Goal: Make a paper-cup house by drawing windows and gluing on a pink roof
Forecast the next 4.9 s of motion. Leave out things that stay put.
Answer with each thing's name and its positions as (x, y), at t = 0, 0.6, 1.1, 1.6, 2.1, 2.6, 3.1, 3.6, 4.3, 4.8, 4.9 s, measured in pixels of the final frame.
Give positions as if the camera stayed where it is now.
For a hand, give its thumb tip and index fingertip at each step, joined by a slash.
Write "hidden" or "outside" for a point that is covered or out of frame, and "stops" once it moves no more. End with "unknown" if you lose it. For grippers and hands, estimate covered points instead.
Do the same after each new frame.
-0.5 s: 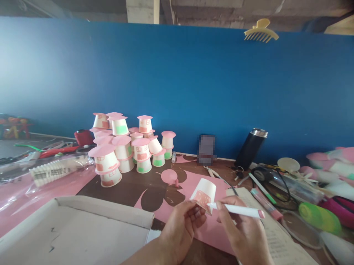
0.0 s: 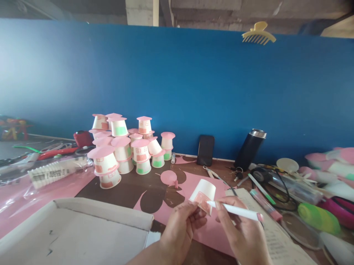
white paper cup with pink drawing: (204, 197) (204, 197) (201, 195) (201, 192) (196, 184) (200, 186) stops
white marker with pink end: (235, 211) (234, 213) (235, 209) (229, 199) (234, 216) (231, 212) (231, 212) (230, 210) (227, 213) stops
left hand: (198, 202)/(201, 204) (202, 202)/(203, 207) (203, 202)/(205, 207) (205, 203)/(206, 206) (196, 196)/(197, 198) (201, 199)/(203, 200) (203, 200)/(205, 206) (205, 202)/(207, 208) (202, 200)/(203, 204) stops
right hand: (217, 206)/(215, 208) (219, 206)/(216, 198) (222, 198)/(217, 190) (218, 190)/(212, 176) (221, 208)/(217, 194) (218, 207)/(213, 200) (219, 206)/(214, 198) (219, 206)/(214, 200) (215, 208)/(211, 206) stops

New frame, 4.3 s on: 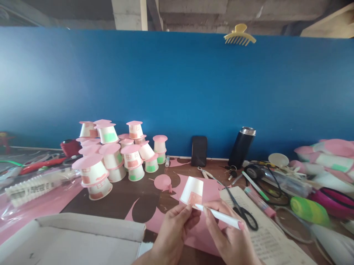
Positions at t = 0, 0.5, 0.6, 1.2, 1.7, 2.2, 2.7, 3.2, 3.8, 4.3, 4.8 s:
white paper cup with pink drawing: (192, 192) (193, 191) (193, 191) (196, 193) (194, 192) (194, 193) (195, 193) (201, 195) (203, 204) (195, 206) (190, 202)
white marker with pink end: (218, 216) (220, 215) (218, 215) (226, 214) (220, 216) (227, 214) (224, 214) (233, 195) (225, 200) (229, 202) (237, 218)
left hand: (194, 205)/(196, 208) (195, 205)/(197, 209) (195, 205)/(197, 210) (194, 205)/(196, 207) (195, 204)/(197, 207) (191, 205)/(191, 206) (189, 204)/(190, 207) (193, 205)/(194, 209) (205, 224)/(206, 216) (177, 194)/(197, 198) (178, 193)/(188, 199)
right hand: (207, 211)/(203, 210) (207, 211)/(203, 211) (207, 212)/(203, 211) (212, 209)/(207, 203) (207, 212)/(203, 213) (213, 209)/(209, 210) (211, 210)/(206, 210) (223, 188)/(222, 182) (214, 193)/(212, 186) (217, 195)/(216, 184) (227, 212)/(219, 210)

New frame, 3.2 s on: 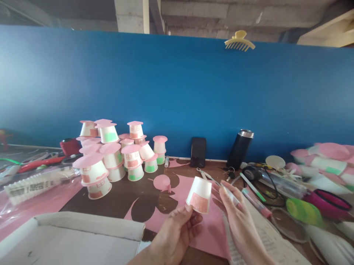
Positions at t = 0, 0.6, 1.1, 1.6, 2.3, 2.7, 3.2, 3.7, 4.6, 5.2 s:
white paper cup with pink drawing: (200, 195) (202, 204) (194, 206) (189, 202) (190, 204) stops
white marker with pink end: (231, 196) (224, 200) (228, 202) (235, 218) (236, 224) (234, 223) stops
left hand: (192, 205)/(193, 209) (204, 223)/(205, 215) (177, 193)/(196, 199) (178, 193)/(187, 199) (182, 196)/(187, 201) (184, 197)/(189, 200) stops
right hand: (221, 189)/(221, 183) (213, 193)/(211, 186) (215, 196)/(215, 185) (225, 212)/(217, 210) (216, 212)/(213, 204) (213, 211)/(211, 205) stops

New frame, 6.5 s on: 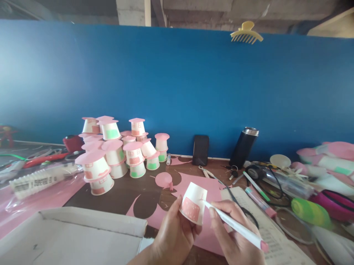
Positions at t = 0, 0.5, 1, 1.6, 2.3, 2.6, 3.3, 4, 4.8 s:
white paper cup with pink drawing: (194, 203) (193, 203) (193, 203) (201, 206) (196, 200) (195, 201) (199, 203) stops
white marker with pink end: (236, 225) (235, 225) (241, 208) (231, 207) (246, 209) (243, 226) (242, 219) (241, 218) (239, 216)
left hand: (185, 195)/(192, 198) (184, 194)/(192, 198) (186, 195)/(192, 196) (188, 196)/(203, 200) (200, 210)/(194, 214) (199, 209)/(193, 214) (204, 214)/(200, 219) stops
right hand: (214, 213)/(211, 209) (212, 214)/(210, 210) (226, 196)/(222, 186) (216, 194)/(207, 189) (235, 198)/(228, 185) (222, 207)/(220, 199) (219, 207)/(219, 206) stops

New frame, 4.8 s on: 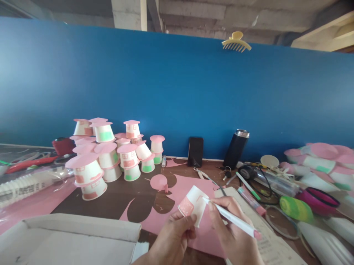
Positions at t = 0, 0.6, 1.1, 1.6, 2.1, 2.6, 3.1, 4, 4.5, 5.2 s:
white marker with pink end: (231, 216) (231, 216) (232, 217) (232, 218) (232, 217) (231, 217) (231, 218) (229, 221) (228, 222) (239, 226)
left hand: (198, 215)/(193, 221) (197, 215)/(193, 217) (195, 214)/(189, 218) (193, 212)/(187, 213) (190, 212)/(187, 211) (189, 212)/(187, 211) (189, 212)/(187, 212) (190, 211)/(187, 210) (191, 211)/(186, 210) (193, 211)/(187, 213)
right hand: (211, 207)/(211, 206) (211, 207)/(211, 207) (212, 207)/(211, 207) (211, 207)/(211, 207) (211, 207)/(211, 207) (211, 206)/(211, 208) (211, 207)/(210, 209) (209, 209)/(209, 213) (207, 210)/(208, 214) (215, 211)/(215, 208)

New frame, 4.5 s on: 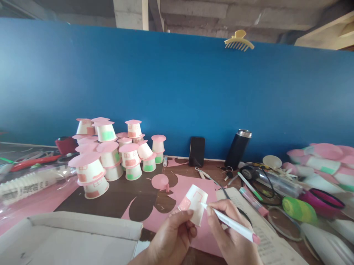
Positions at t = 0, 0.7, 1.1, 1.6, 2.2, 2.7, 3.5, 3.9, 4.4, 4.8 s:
white marker with pink end: (231, 222) (242, 226) (239, 225) (230, 227) (229, 224) (229, 224) (230, 224) (230, 224) (235, 226) (238, 224)
left hand: (192, 211)/(187, 210) (194, 211)/(189, 212) (195, 211)/(189, 211) (198, 214)/(194, 216) (198, 214)/(197, 214) (197, 214)/(194, 215) (194, 212)/(189, 211) (193, 210)/(188, 210) (194, 209)/(188, 210) (195, 211)/(191, 211)
right hand: (209, 210)/(210, 214) (217, 211)/(217, 208) (216, 212)/(216, 210) (210, 214)/(209, 214) (210, 214)/(209, 214) (209, 213)/(208, 213) (209, 214)/(209, 214) (210, 213)/(209, 215) (213, 212)/(213, 212) (215, 210)/(215, 207)

